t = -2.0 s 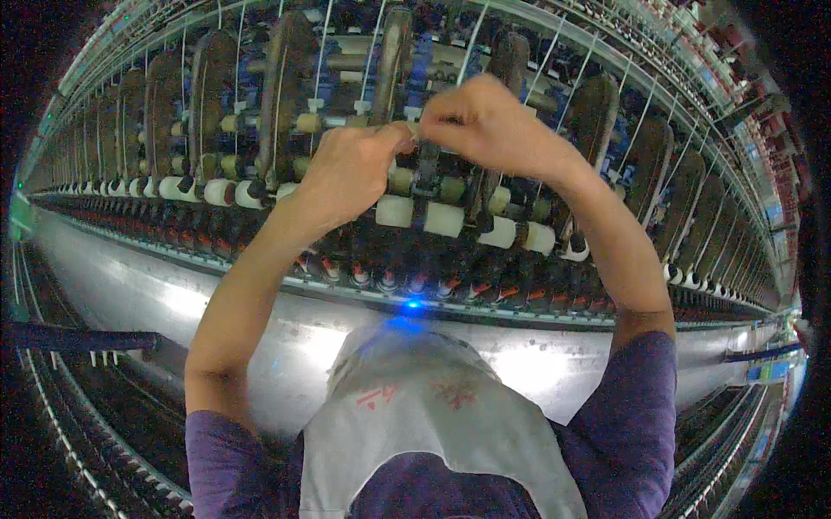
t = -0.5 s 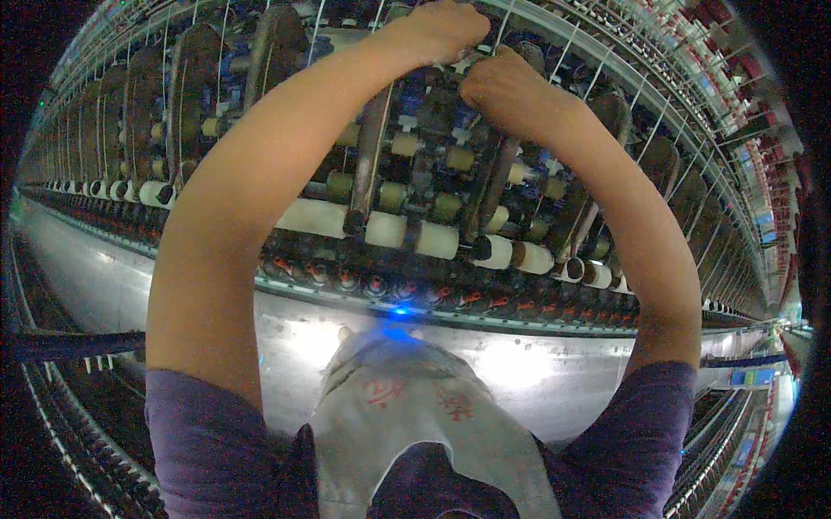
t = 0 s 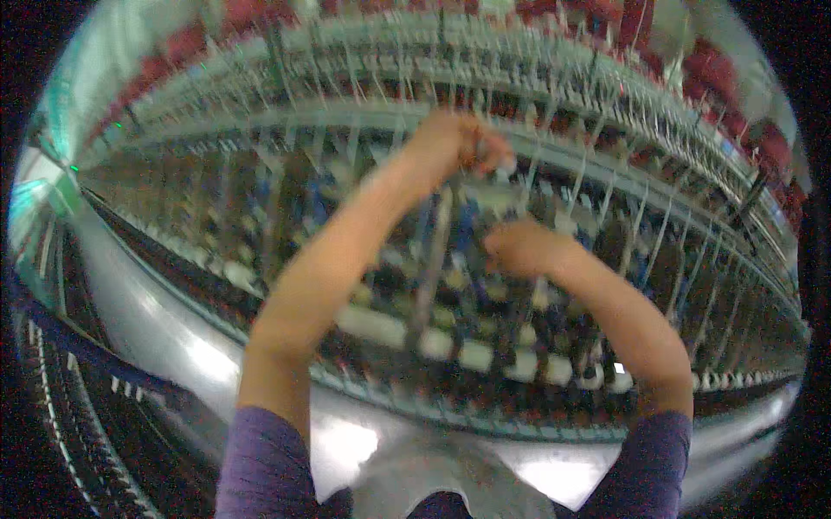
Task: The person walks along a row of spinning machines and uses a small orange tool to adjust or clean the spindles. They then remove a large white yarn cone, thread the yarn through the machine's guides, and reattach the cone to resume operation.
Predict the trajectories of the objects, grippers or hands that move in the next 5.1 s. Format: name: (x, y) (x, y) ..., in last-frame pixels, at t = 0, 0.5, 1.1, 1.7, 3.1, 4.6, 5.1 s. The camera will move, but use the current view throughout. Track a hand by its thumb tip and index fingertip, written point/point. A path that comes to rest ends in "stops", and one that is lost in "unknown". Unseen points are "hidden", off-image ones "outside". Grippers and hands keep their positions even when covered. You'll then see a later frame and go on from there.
white roving strand: hidden hidden hidden hidden hidden (487, 251) (499, 288)
left hand: (476, 141)/(483, 146) (487, 40)/(472, 6) outside outside outside (518, 1)/(525, 12) (464, 242)/(475, 246)
right hand: (493, 252)/(494, 246) (518, 21)/(510, 26) (517, 4)/(539, 7) (505, 0)/outside (489, 3)/outside (500, 291)/(507, 292) (503, 341)/(493, 318)

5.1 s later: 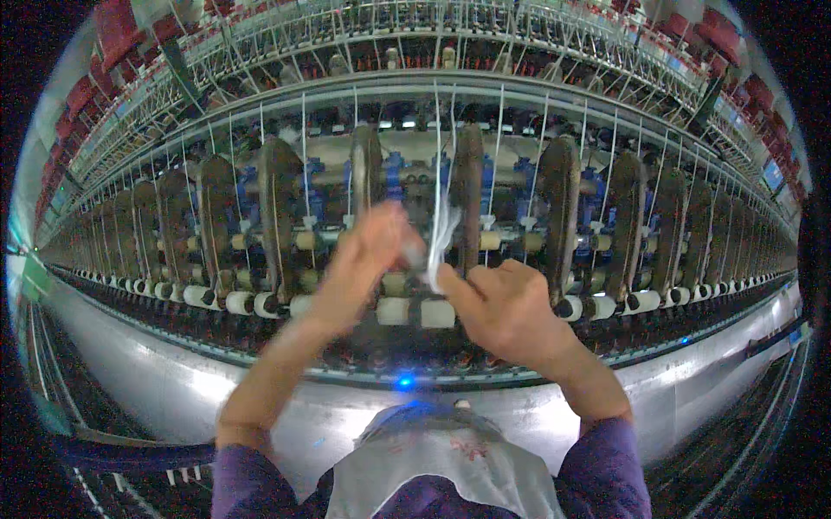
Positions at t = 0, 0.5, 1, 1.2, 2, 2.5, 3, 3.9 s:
white roving strand: (440, 240) (374, 265) (353, 211) (357, 220) (406, 200) (409, 192) stops
left hand: (392, 200)/(409, 200) (355, 289)/(360, 282) (355, 217)/(370, 213) (339, 211)/(354, 209) (390, 432)/(401, 430) (412, 418)/(421, 417) (395, 452)/(406, 452) (436, 411)/(434, 406)
right hand: (459, 294)/(441, 273) (370, 262)/(358, 244) (364, 207)/(372, 216) (374, 222)/(381, 232) (419, 184)/(419, 184) (427, 276)/(407, 262) (426, 263)/(431, 262) (569, 475)/(575, 467)

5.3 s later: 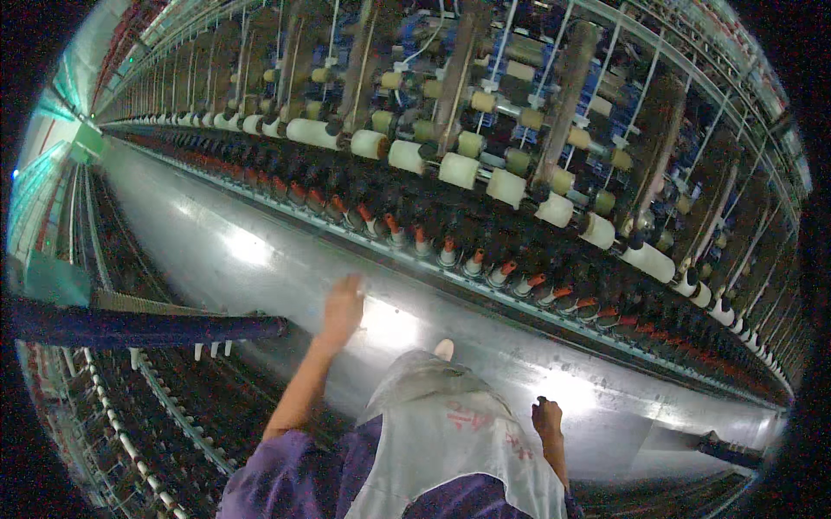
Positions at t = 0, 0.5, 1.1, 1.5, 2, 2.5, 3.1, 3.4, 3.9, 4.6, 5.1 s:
left hand: (362, 294)/(359, 282) (385, 109)/(392, 110) (380, 108)/(382, 105) (386, 72)/(398, 57) (496, 210)/(500, 198) (619, 323)/(612, 288) (707, 391)/(718, 372) (703, 450)/(734, 401) (751, 406)/(760, 375) unknown
right hand: (532, 407)/(539, 402) (531, 378)/(537, 374) (535, 396)/(540, 389) (539, 423)/(546, 417) (680, 381)/(694, 372) unknown

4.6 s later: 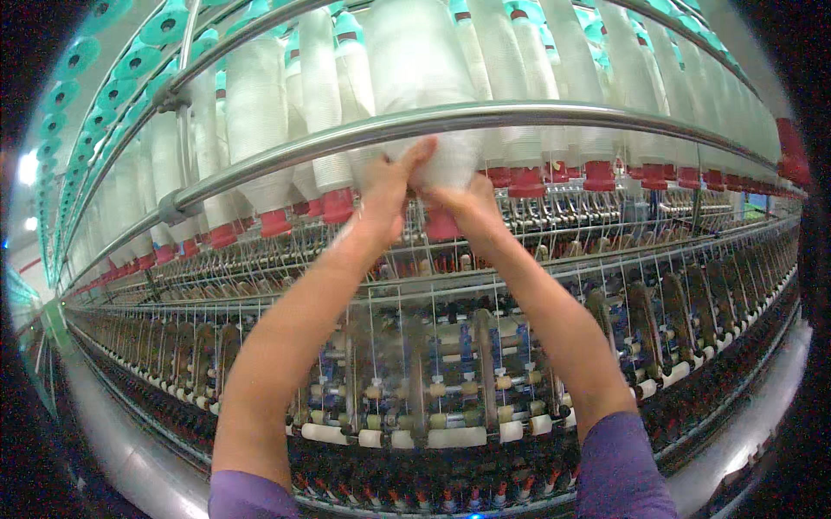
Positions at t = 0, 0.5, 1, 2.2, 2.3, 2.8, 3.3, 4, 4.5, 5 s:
large white yarn cone on red tube: (422, 84) (429, 119) (427, 130) (425, 167) (425, 167) hidden hidden hidden hidden hidden
white roving strand: hidden hidden hidden (437, 211) (434, 228) (443, 263) (448, 365) (439, 355) (452, 329) (470, 328)
left hand: (428, 137)/(420, 141) (391, 95)/(386, 89) (385, 90)/(377, 92) (439, 184)/(439, 165) (434, 188)/(425, 172) (458, 285)/(458, 280) (435, 382)/(433, 388) (427, 333)/(436, 336) (430, 300)/(434, 300) (463, 337)/(463, 333)
right hand: (420, 187)/(426, 183) (425, 188)/(425, 185) (429, 190)/(424, 190) (446, 228)/(439, 218) (458, 251)/(456, 246) (470, 273)/(470, 267) (427, 194)/(420, 187) (454, 309)/(460, 304) (468, 343)/(471, 342) (478, 355)/(479, 355)

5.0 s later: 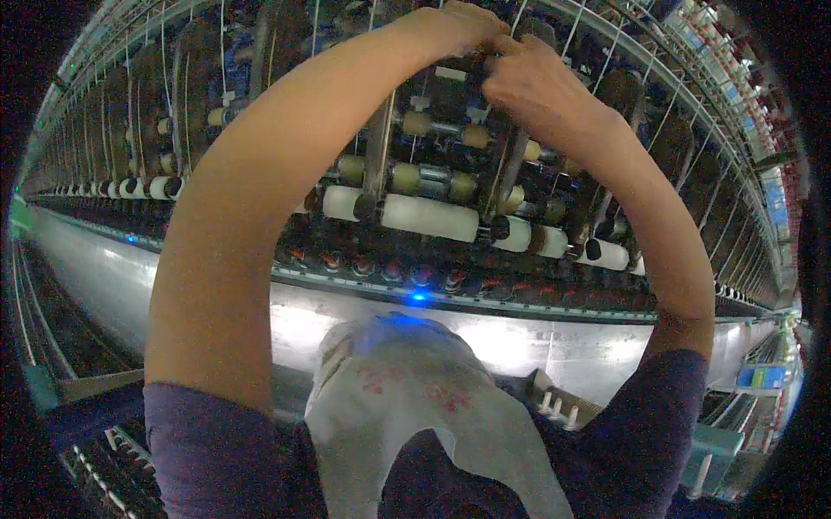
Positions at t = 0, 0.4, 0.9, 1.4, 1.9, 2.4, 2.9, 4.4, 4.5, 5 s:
white roving strand: (500, 47) (488, 94) hidden hidden hidden hidden hidden hidden hidden hidden
left hand: (478, 54)/(478, 48) (374, 221)/(395, 195) (341, 347)/(361, 350) (322, 345)/(344, 351) (183, 359)/(191, 359) (149, 318)/(154, 316) (125, 254)/(127, 246) (95, 214)/(98, 217) (94, 212)/(99, 212) (101, 219)/(106, 223)
right hand: (506, 95)/(506, 95) (498, 71)/(499, 74) (476, 95)/(485, 90) (494, 33)/(489, 25) (205, 332)/(196, 320) (164, 309)/(164, 300) (124, 284)/(120, 280) (95, 274)/(104, 272) (96, 280)/(101, 282) (122, 273)/(129, 270)

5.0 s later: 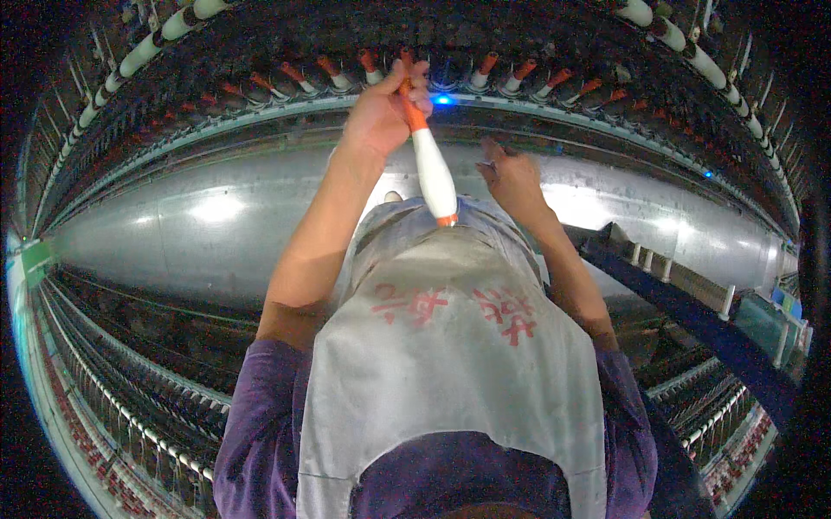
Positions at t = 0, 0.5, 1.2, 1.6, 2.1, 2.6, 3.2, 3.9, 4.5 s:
small orange bobbin with white yarn: (426, 149) (443, 171) (465, 175) (392, 135) (443, 160) (455, 167) (387, 157) (380, 153) (407, 168)
left hand: (395, 62)/(421, 69) (429, 72)/(457, 83) (504, 137)/(505, 165) (385, 85)/(404, 102) (443, 112)/(455, 119) (455, 108)/(475, 130) (393, 124)/(410, 146) (385, 120)/(397, 127) (411, 136)/(406, 141)
right hand: (474, 163)/(484, 154) (456, 174)/(461, 184) (594, 62)/(582, 59) (489, 173)/(485, 166) (439, 144)/(449, 140) (490, 114)/(489, 109) (425, 153)/(410, 125) (457, 100)/(455, 106) (418, 171)/(415, 161)

